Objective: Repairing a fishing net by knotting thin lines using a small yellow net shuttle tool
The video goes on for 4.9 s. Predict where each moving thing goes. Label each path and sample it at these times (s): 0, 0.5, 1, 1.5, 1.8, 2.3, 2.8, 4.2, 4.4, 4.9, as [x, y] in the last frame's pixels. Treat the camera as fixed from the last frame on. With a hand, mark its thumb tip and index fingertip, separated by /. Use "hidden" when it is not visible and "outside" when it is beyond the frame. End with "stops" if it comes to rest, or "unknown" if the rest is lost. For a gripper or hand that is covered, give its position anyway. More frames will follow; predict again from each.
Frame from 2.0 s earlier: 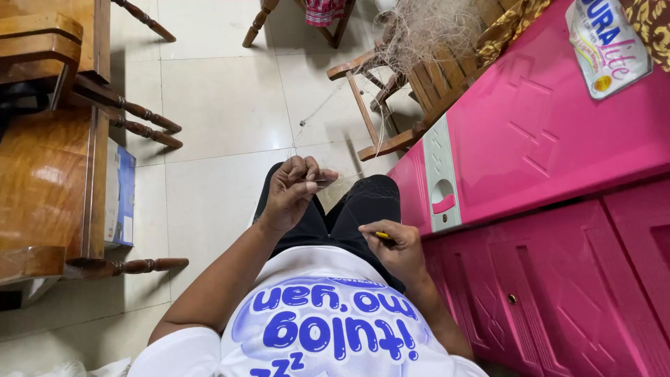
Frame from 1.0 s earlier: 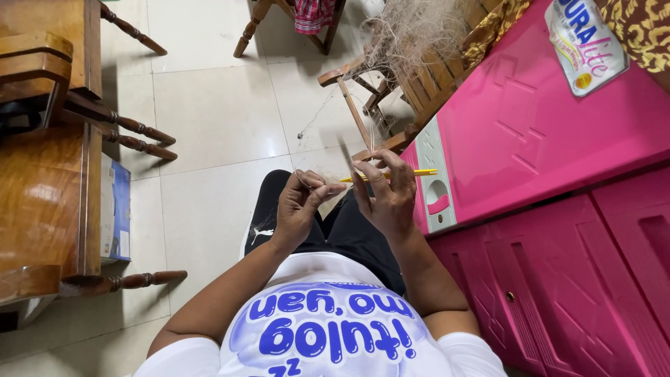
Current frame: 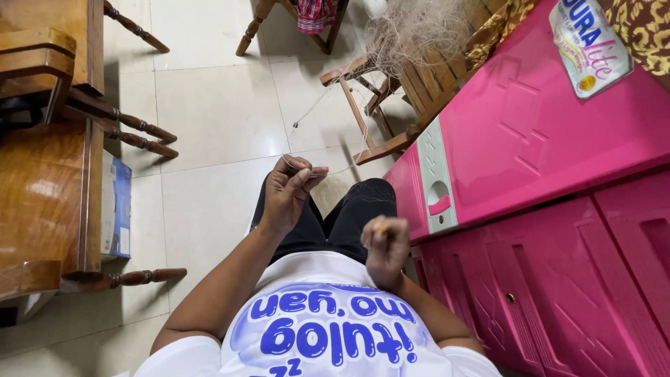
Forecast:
yellow net shuttle: [383, 228] [349, 251] [350, 251] [345, 257] [340, 256] [339, 252] [334, 253] [357, 221] [357, 205] [369, 205]
translucent fishing net: [320, 173] [328, 181] [328, 178] [336, 188] [336, 190] [334, 185] [342, 190] [333, 178] [340, 186] [339, 187]
left hand: [306, 170]/[301, 171] [315, 174]/[300, 181] [318, 180]/[326, 162] [327, 182]/[333, 185] [337, 194]/[328, 188] [322, 179]/[315, 177] [346, 200]/[337, 189] [326, 175]/[323, 171] [332, 183]/[328, 179] [333, 189]/[328, 186]
right hand: [385, 232]/[377, 232] [343, 246]/[331, 237] [344, 244]/[331, 232] [336, 250]/[323, 239] [334, 259]/[317, 239] [339, 252]/[319, 235] [329, 253]/[310, 239] [353, 224]/[342, 233] [359, 207]/[347, 201] [365, 196]/[367, 189]

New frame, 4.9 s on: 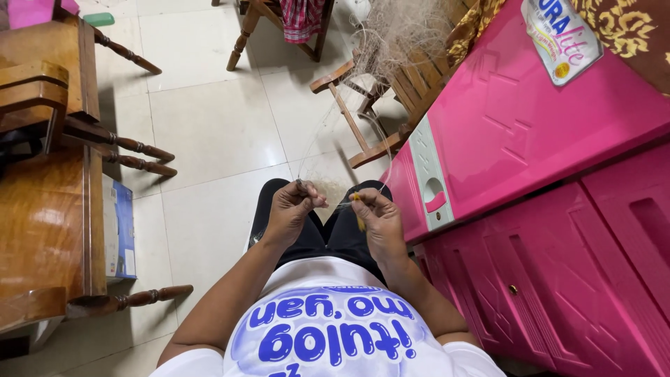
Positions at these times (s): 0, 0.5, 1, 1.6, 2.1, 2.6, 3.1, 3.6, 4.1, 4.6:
yellow net shuttle: [358, 209] [437, 215] [339, 181] [341, 186] [363, 228] [367, 213] [338, 222] [327, 206] [373, 252] [366, 219]
left hand: [321, 196]/[316, 194] [316, 189]/[308, 188] [321, 205]/[314, 204] [322, 208]/[314, 208] [322, 203]/[314, 202] [305, 198]/[297, 199] [319, 206]/[311, 199] [318, 203]/[312, 198] [316, 195]/[310, 194] [301, 189]/[289, 192]
right hand: [353, 200]/[354, 194] [459, 228]/[463, 224] [340, 187]/[339, 177] [340, 189]/[338, 183] [365, 235]/[362, 233] [361, 220]/[356, 206] [340, 226]/[323, 213] [329, 202]/[324, 200] [375, 266]/[377, 262] [354, 215]/[350, 211]

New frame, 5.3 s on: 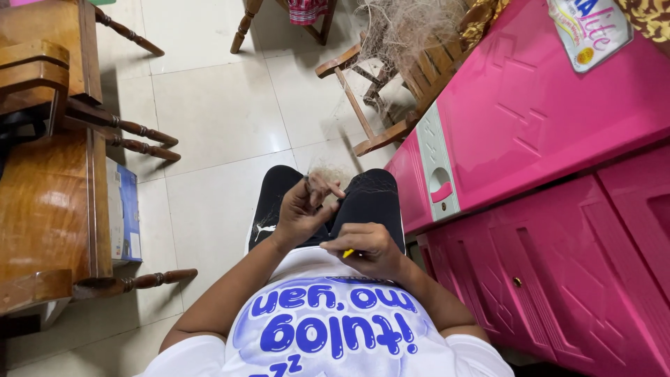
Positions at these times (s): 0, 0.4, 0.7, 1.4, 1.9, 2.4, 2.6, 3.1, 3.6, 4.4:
yellow net shuttle: [349, 252] [354, 200] [384, 175] [388, 191] [372, 162] [345, 183] [320, 221] [369, 213] [353, 232] [335, 200]
left hand: [339, 204]/[316, 206] [318, 180]/[316, 187] [319, 180]/[317, 184] [330, 178]/[327, 176] [313, 173]/[314, 173] [321, 178]/[323, 179] [324, 181]/[322, 179] [308, 173]/[309, 170] [340, 200]/[327, 198] [335, 194]/[331, 188]
right hand: [330, 250]/[322, 248] [366, 201]/[353, 189] [364, 171]/[349, 173] [369, 194]/[361, 200] [341, 165]/[344, 167] [322, 192]/[318, 191] [313, 244]/[324, 247] [350, 209]/[350, 195] [339, 237]/[329, 222] [336, 199]/[341, 188]

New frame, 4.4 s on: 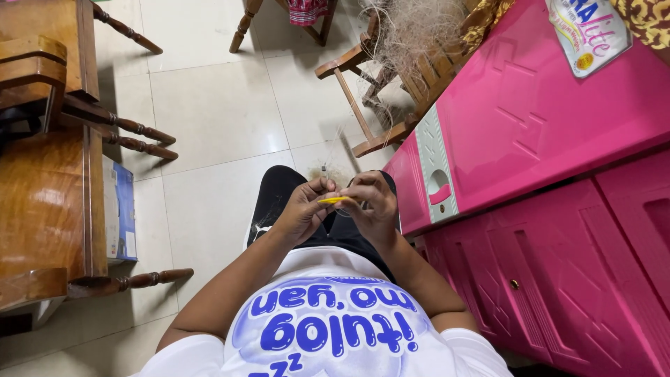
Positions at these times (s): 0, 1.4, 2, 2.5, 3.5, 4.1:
yellow net shuttle: [336, 200] [381, 213] [354, 223] [353, 173] [457, 223] [506, 216]
translucent fishing net: [330, 181] [325, 179] [327, 174] [330, 179] [314, 171] [308, 167]
left hand: [335, 194]/[331, 188] [315, 177]/[300, 179] [323, 172]/[306, 173] [327, 179]/[312, 177] [304, 166]/[294, 169] [302, 168]/[285, 164]
right hand: [337, 199]/[342, 188] [383, 218]/[377, 217] [358, 227]/[345, 218] [352, 179]/[348, 173] [466, 235]/[469, 228] [515, 220]/[517, 207]

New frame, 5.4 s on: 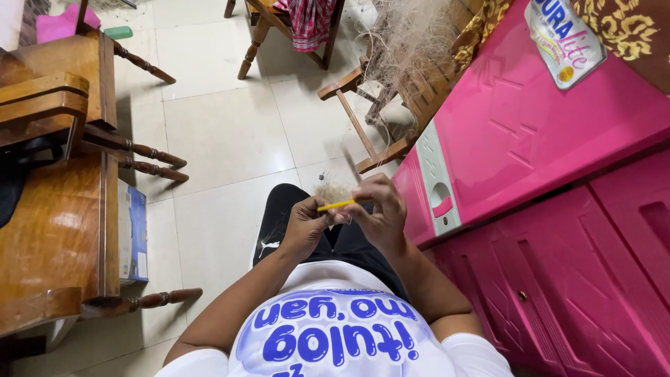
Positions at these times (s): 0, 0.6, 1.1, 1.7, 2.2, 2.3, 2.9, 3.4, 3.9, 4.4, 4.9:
yellow net shuttle: [339, 204] [390, 219] [337, 281] [335, 251] [340, 204] [337, 208] [419, 205] [433, 208] [423, 226] [425, 226] [353, 199]
translucent fishing net: [332, 196] [319, 191] [327, 198] [326, 197] [326, 198] [327, 197] [313, 194] [308, 191] [305, 188] [316, 195] [325, 196]
left hand: [343, 217]/[332, 214] [308, 192]/[300, 192] [332, 205]/[321, 199] [326, 201]/[314, 200] [324, 202]/[314, 201] [326, 202]/[314, 201] [308, 191]/[294, 193] [300, 187]/[285, 190] [298, 186]/[279, 185] [328, 193]/[291, 193] [320, 187]/[302, 201]
right hand: [348, 205]/[355, 190] [378, 232]/[377, 210] [331, 283]/[312, 269] [335, 255]/[315, 238] [344, 201]/[339, 200] [341, 204]/[337, 201] [412, 212]/[411, 202] [416, 195]/[415, 190] [400, 214]/[402, 213] [392, 234]/[391, 229] [359, 192]/[348, 190]

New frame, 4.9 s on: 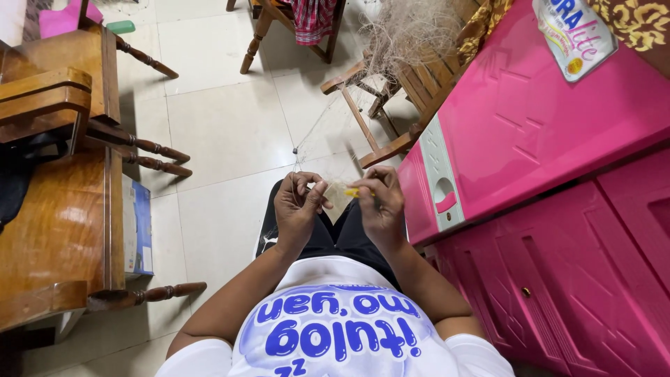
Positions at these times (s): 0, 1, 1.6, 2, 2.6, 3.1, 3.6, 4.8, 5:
yellow net shuttle: [356, 193] [392, 226] [368, 255] [356, 255] [353, 254] [350, 253] [347, 219] [404, 171] [351, 162]
translucent fishing net: [328, 190] [321, 187] [310, 184] [325, 189] [318, 185] [334, 191] stops
left hand: [323, 181]/[304, 195] [312, 174]/[297, 186] [300, 173]/[288, 179] [320, 184]/[322, 183] [310, 183]/[312, 187] [326, 191]/[325, 195] [328, 193]/[316, 190] [323, 190]/[314, 189] [328, 197]/[319, 195]
right hand: [361, 186]/[351, 184] [398, 228]/[404, 224] [363, 247]/[348, 242] [334, 259]/[320, 255] [332, 260]/[317, 252] [324, 261]/[308, 254] [354, 220]/[351, 208] [401, 176]/[397, 171] [352, 168]/[352, 157]

